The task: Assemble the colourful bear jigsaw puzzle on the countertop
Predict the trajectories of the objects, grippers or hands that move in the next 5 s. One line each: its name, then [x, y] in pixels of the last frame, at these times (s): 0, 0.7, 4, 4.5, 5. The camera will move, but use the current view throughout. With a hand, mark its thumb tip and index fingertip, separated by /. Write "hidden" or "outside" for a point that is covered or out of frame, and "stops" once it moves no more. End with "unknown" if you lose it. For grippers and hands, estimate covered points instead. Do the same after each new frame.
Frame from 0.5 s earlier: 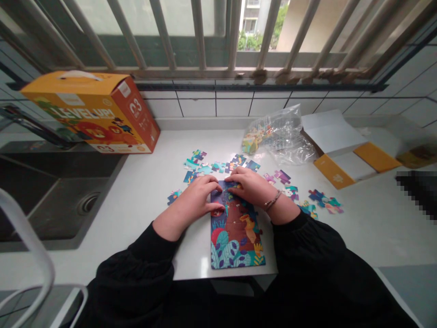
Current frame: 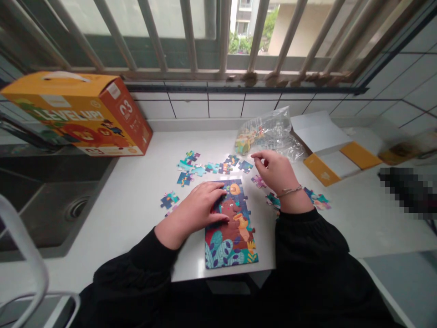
purple and teal edge puzzle piece: hidden [312, 194] [251, 248] [253, 248] [257, 248]
left hand: [227, 220]/[226, 195] [250, 274]/[259, 234] unknown
right hand: [255, 161]/[250, 159] [310, 196]/[308, 191] [246, 266]/[244, 255] [246, 265]/[248, 254] [292, 220]/[302, 211]

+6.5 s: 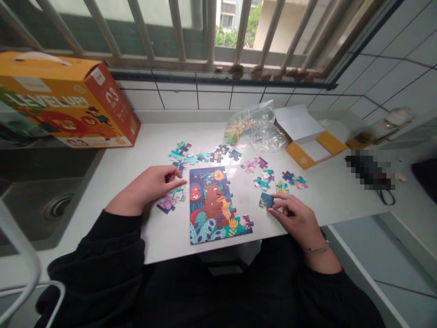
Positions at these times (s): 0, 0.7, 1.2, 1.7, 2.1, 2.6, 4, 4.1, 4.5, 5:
dark blue corner puzzle piece: [266, 200] [313, 191] [312, 192] stops
white, purple and teal puzzle piece: [267, 177] [267, 177] [267, 177] [267, 177] [267, 177] [268, 174] [241, 208] [241, 208] [245, 210] [259, 219]
left hand: [184, 184]/[179, 182] [178, 196]/[175, 184] [180, 195]/[172, 185] stops
right hand: [271, 209]/[275, 211] [306, 195]/[312, 193] [278, 180]/[284, 178] [248, 172]/[249, 166] [271, 174]/[273, 166] [271, 181]/[269, 168] [244, 208]/[239, 203] [244, 209]/[239, 203] [250, 207]/[248, 199] [258, 213]/[255, 212]

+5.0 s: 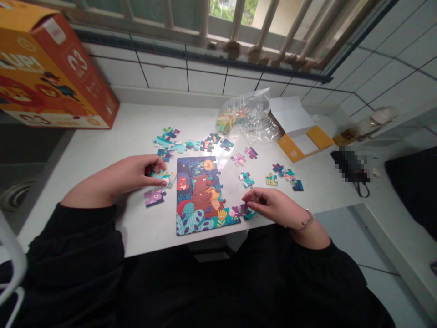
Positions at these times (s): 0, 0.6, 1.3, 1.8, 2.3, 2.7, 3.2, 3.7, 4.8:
light turquoise puzzle piece: [179, 147] [179, 147] [179, 147] [179, 147] [179, 147] [179, 147] [179, 147] [177, 149] [227, 183]
left hand: [165, 183]/[162, 172] [166, 183]/[163, 172] [165, 183]/[163, 172] [165, 184]/[161, 173] [165, 179]/[156, 172] [164, 179]/[152, 175] [164, 175]/[157, 168] [176, 153]/[176, 143] [225, 184]/[217, 180]
right hand: [247, 205]/[243, 203] [247, 207]/[244, 207] [246, 216]/[243, 215] [243, 214]/[242, 213] [243, 215]/[242, 214] [244, 215]/[243, 214] [243, 214]/[242, 214] [243, 213]/[243, 214] [238, 205]/[244, 189]

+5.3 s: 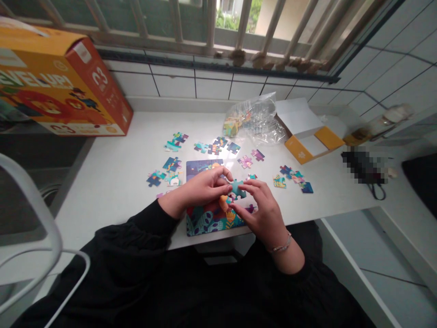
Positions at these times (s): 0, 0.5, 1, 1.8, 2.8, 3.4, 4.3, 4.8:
light turquoise puzzle piece: [238, 189] [241, 198] [239, 204] [239, 197] [249, 195] stops
left hand: [237, 190]/[231, 184] [224, 184]/[224, 182] [220, 186]/[220, 188] stops
right hand: [234, 203]/[238, 187] [243, 206]/[240, 198] [241, 213]/[240, 207] [241, 205]/[240, 199] [254, 204]/[251, 196] [256, 204]/[251, 202] [256, 200]/[250, 192] [258, 206]/[247, 205]

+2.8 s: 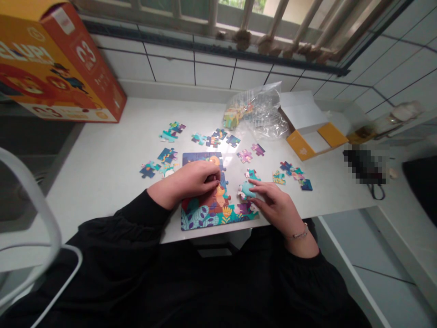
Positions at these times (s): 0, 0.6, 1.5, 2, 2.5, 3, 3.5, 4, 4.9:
left hand: [216, 181]/[215, 184] [217, 182]/[214, 184] [217, 182]/[215, 184] [216, 182]/[215, 184] [217, 182]/[215, 184] [216, 182]/[215, 184] [217, 182]/[215, 184] [217, 182]/[216, 184] [230, 190]/[232, 193]
right hand: [251, 199]/[249, 191] [253, 199]/[248, 198] [253, 195]/[248, 187] [255, 202]/[244, 200] [256, 200]/[244, 202] [260, 199]/[247, 200] [260, 199]/[249, 201] [258, 198]/[247, 201] [259, 197]/[250, 205]

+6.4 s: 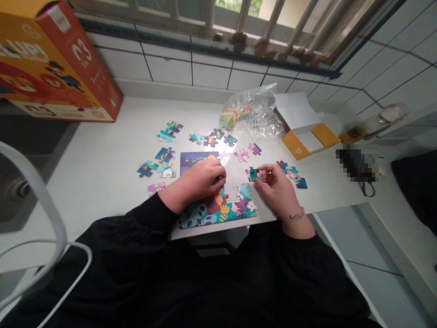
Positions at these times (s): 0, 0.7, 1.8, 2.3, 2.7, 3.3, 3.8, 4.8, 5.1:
teal and white puzzle piece: [253, 173] [231, 190] stops
left hand: [222, 180]/[223, 182] [226, 178]/[221, 183] [226, 193]/[224, 189] [226, 192]/[223, 189] [223, 190]/[221, 189] [221, 189]/[221, 189] [222, 189]/[222, 189] [216, 194]/[218, 194] [172, 180]/[176, 172]
right hand: [254, 179]/[258, 170] [228, 188]/[222, 186] [240, 204]/[236, 202] [239, 204]/[236, 202] [236, 204]/[233, 204] [289, 175]/[299, 168] [288, 174]/[301, 164] [290, 175]/[296, 167] [293, 175]/[299, 169]

